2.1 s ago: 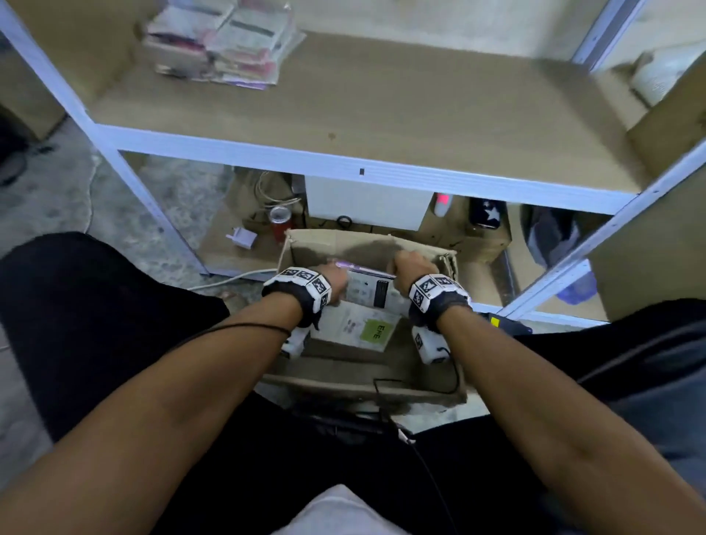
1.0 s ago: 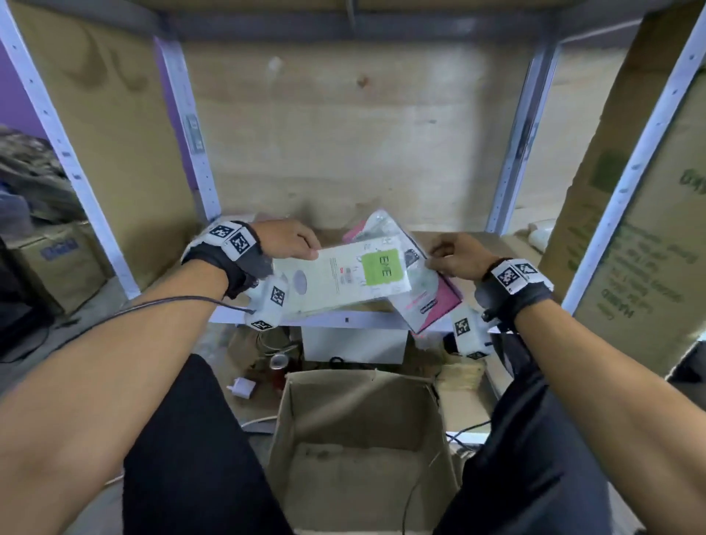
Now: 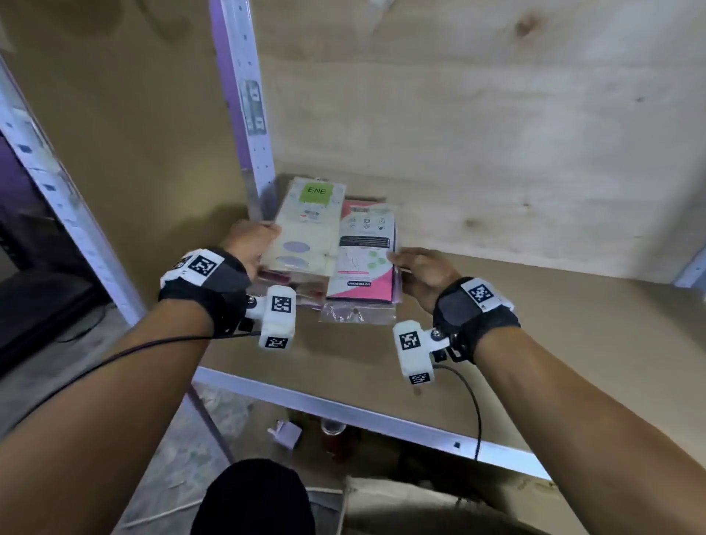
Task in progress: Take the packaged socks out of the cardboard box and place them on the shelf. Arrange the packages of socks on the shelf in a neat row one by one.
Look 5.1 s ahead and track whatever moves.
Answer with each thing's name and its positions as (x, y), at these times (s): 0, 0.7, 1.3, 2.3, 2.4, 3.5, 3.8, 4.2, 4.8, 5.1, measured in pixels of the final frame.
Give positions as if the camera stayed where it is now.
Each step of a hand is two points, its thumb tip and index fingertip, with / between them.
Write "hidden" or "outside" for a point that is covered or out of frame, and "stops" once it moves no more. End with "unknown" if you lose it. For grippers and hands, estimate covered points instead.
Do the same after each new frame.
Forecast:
white sock package with green square label: (306, 225) (284, 242) (293, 240) (280, 238) stops
pink package of black stockings: (364, 254) (327, 250) (355, 267) (545, 268) (549, 263) (493, 311) (504, 320) (511, 317) (518, 309) (526, 312)
left hand: (278, 233)/(283, 230) (268, 237)/(257, 242) (289, 246)/(273, 232) (522, 290)/(497, 299) (526, 277)/(504, 283) (445, 254)/(439, 260) (449, 255)/(442, 285) (458, 251)/(460, 281) (519, 323)/(513, 326) (522, 333)/(512, 323)
right hand: (388, 261)/(383, 258) (331, 246)/(348, 257) (357, 281)/(370, 284) (605, 279)/(576, 282) (619, 271)/(583, 275) (560, 312)/(548, 300) (575, 330)/(560, 310) (594, 339)/(576, 317) (571, 327)/(577, 320) (578, 343)/(578, 334)

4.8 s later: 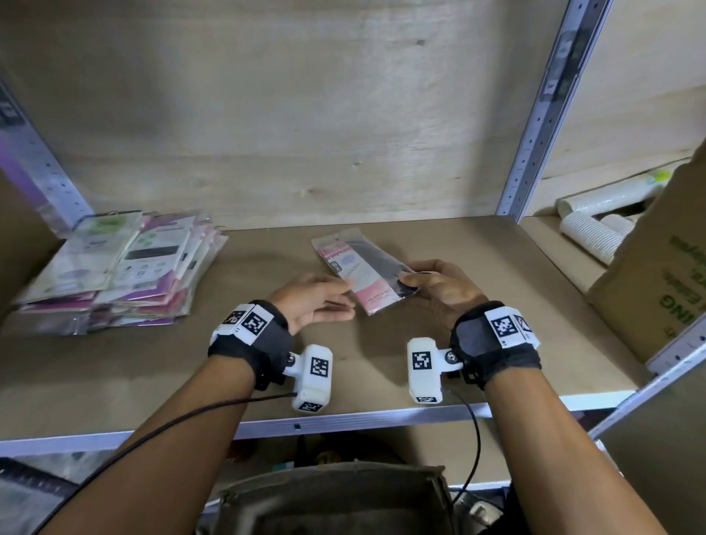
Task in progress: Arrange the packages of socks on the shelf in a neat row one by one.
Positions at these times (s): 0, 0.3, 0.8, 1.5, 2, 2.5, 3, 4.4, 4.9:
pink package of black stockings: (364, 269) (371, 271) (394, 271) (471, 259) (479, 257) stops
purple package of beige anklet socks: (150, 257) (150, 257) (150, 257) (150, 257) (150, 257) (150, 257) (150, 257) (276, 237) (310, 261)
left hand: (353, 286)/(352, 289) (358, 294)/(353, 286) (388, 296)/(382, 285) (471, 280)/(470, 272) (457, 265)/(437, 253) (286, 244)/(289, 252) (119, 242)/(127, 255) (261, 204)/(282, 236) (289, 246)/(300, 254)
right hand: (398, 278)/(406, 269) (407, 291)/(409, 282) (430, 281)/(430, 279) (501, 265)/(502, 263) (517, 261)/(519, 256) (389, 275)/(384, 277) (176, 254)/(188, 265) (331, 277)/(323, 267) (374, 252)/(383, 241)

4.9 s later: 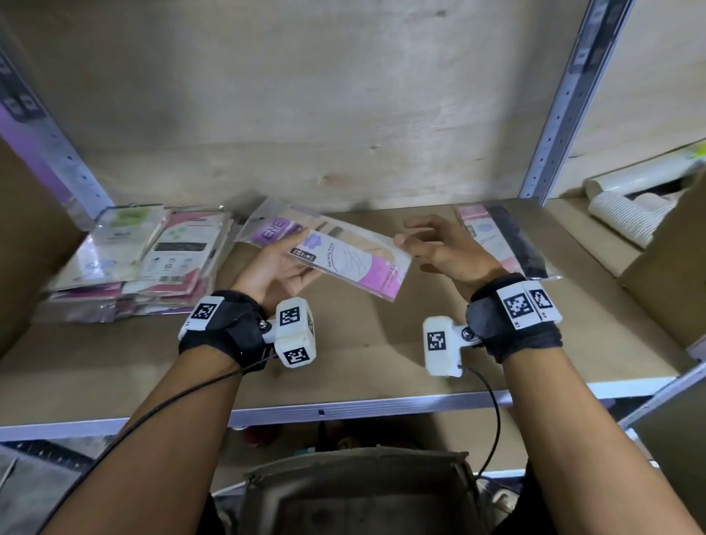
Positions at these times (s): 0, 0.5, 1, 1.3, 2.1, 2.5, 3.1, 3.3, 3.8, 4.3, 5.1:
purple package of beige anklet socks: (329, 248) (357, 258) (355, 274) (367, 273) (360, 270) (368, 258) (390, 251) (396, 257) (408, 252) (425, 250) (417, 243)
left hand: (309, 233)/(319, 241) (290, 239)/(293, 241) (265, 239)/(268, 257) (285, 228)/(281, 263) (273, 238)/(277, 229) (254, 223)/(293, 248) (372, 281)/(363, 269) (374, 280)/(358, 267) (397, 275)/(393, 263) (413, 272)/(401, 256) (387, 260)/(371, 246)
right hand: (395, 237)/(404, 226) (414, 259)/(406, 241) (415, 270)/(403, 252) (429, 268)/(417, 250) (425, 272)/(412, 255) (427, 268)/(420, 251) (415, 277)/(423, 258) (424, 272)/(430, 264) (430, 269)/(440, 253) (445, 266)/(452, 252) (447, 253)/(449, 244)

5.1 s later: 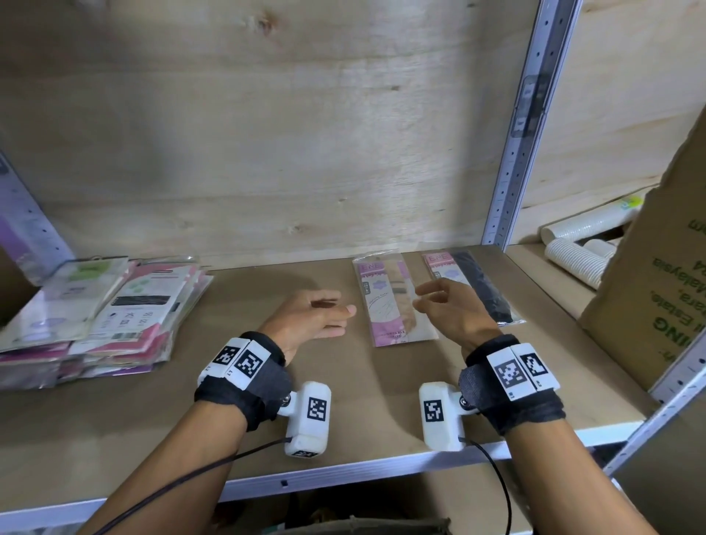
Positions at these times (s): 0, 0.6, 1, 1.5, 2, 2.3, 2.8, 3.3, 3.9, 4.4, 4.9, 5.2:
pink package of beige stockings: (137, 306) (137, 306) (124, 307) (172, 323) (263, 292) (284, 295) (323, 322) (327, 339) (334, 343) (331, 338) (315, 299) (302, 308)
left hand: (355, 310)/(340, 295) (145, 300)/(146, 292) (74, 309)/(77, 303) (116, 306)/(119, 299) (238, 251)/(247, 269) (264, 288)/(271, 284) (266, 280)/(268, 282) (242, 286)/(248, 301) (257, 279)/(247, 318) (252, 279)/(247, 319) (282, 300)/(286, 321) (290, 333)/(290, 324)
right hand: (414, 301)/(416, 291) (236, 313)/(230, 312) (119, 324)/(168, 314) (202, 336)/(206, 333) (298, 316)/(285, 305) (307, 350)/(305, 303) (363, 323)/(353, 308) (379, 336)/(365, 321) (393, 337)/(375, 323) (390, 331)/(376, 317) (357, 317)/(353, 302) (332, 326)/(337, 312)

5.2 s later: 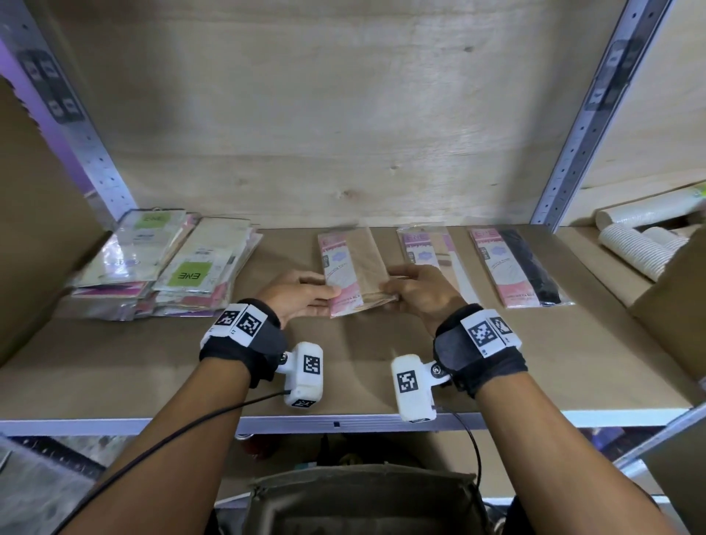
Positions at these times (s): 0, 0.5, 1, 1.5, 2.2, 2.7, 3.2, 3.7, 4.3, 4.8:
light green liner sock package: (205, 255) (205, 255) (205, 255) (205, 255) (200, 253) (228, 259) (290, 240) (317, 279) (315, 309) (322, 292)
left hand: (341, 293)/(339, 285) (339, 299)/(331, 287) (346, 297)/(337, 283) (292, 268)/(286, 261) (143, 254)/(146, 249) (185, 283)/(193, 252) (281, 239)/(282, 237) (300, 261)/(301, 253) (247, 243)/(259, 265) (245, 235)/(272, 268)
right hand: (382, 290)/(384, 278) (382, 293)/(387, 283) (386, 290)/(390, 277) (368, 276)/(362, 272) (182, 274)/(234, 274) (257, 272)/(269, 260) (350, 175)/(350, 214) (354, 306)/(357, 303) (361, 314)/(360, 313) (370, 304)/(376, 299)

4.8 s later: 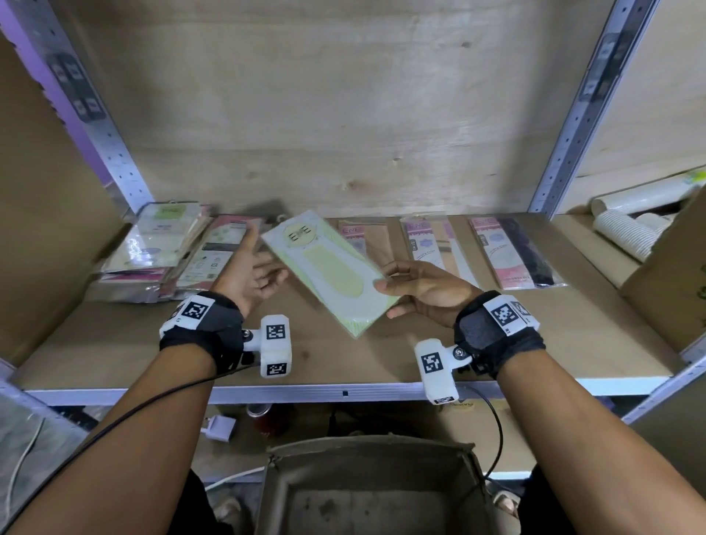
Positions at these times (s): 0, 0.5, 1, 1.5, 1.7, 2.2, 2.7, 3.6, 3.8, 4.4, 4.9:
light green liner sock package: (331, 271) (333, 271) (302, 259) (280, 263) (280, 261) (277, 259) (259, 246) stops
pink and white sock package: (216, 252) (216, 252) (216, 252) (216, 252) (216, 252) (216, 252) (216, 252) (209, 252) (206, 251) (216, 247) (252, 225)
left hand: (258, 222)/(283, 254) (320, 292)/(321, 289) (286, 271)/(285, 267) (280, 264)/(269, 268) (282, 262)/(271, 263) (282, 261)/(272, 261) (270, 252)/(265, 254) (185, 243)/(183, 240) (182, 241)/(182, 237) (171, 243)/(172, 236) (239, 195)/(258, 220)
right hand: (374, 284)/(380, 280) (363, 288)/(364, 287) (334, 285)/(343, 278) (309, 283)/(322, 276) (307, 285)/(318, 273) (304, 281)/(319, 268) (305, 268)/(316, 250) (213, 270)/(257, 232) (221, 271)/(247, 258) (234, 265)/(249, 250) (298, 255)/(295, 239)

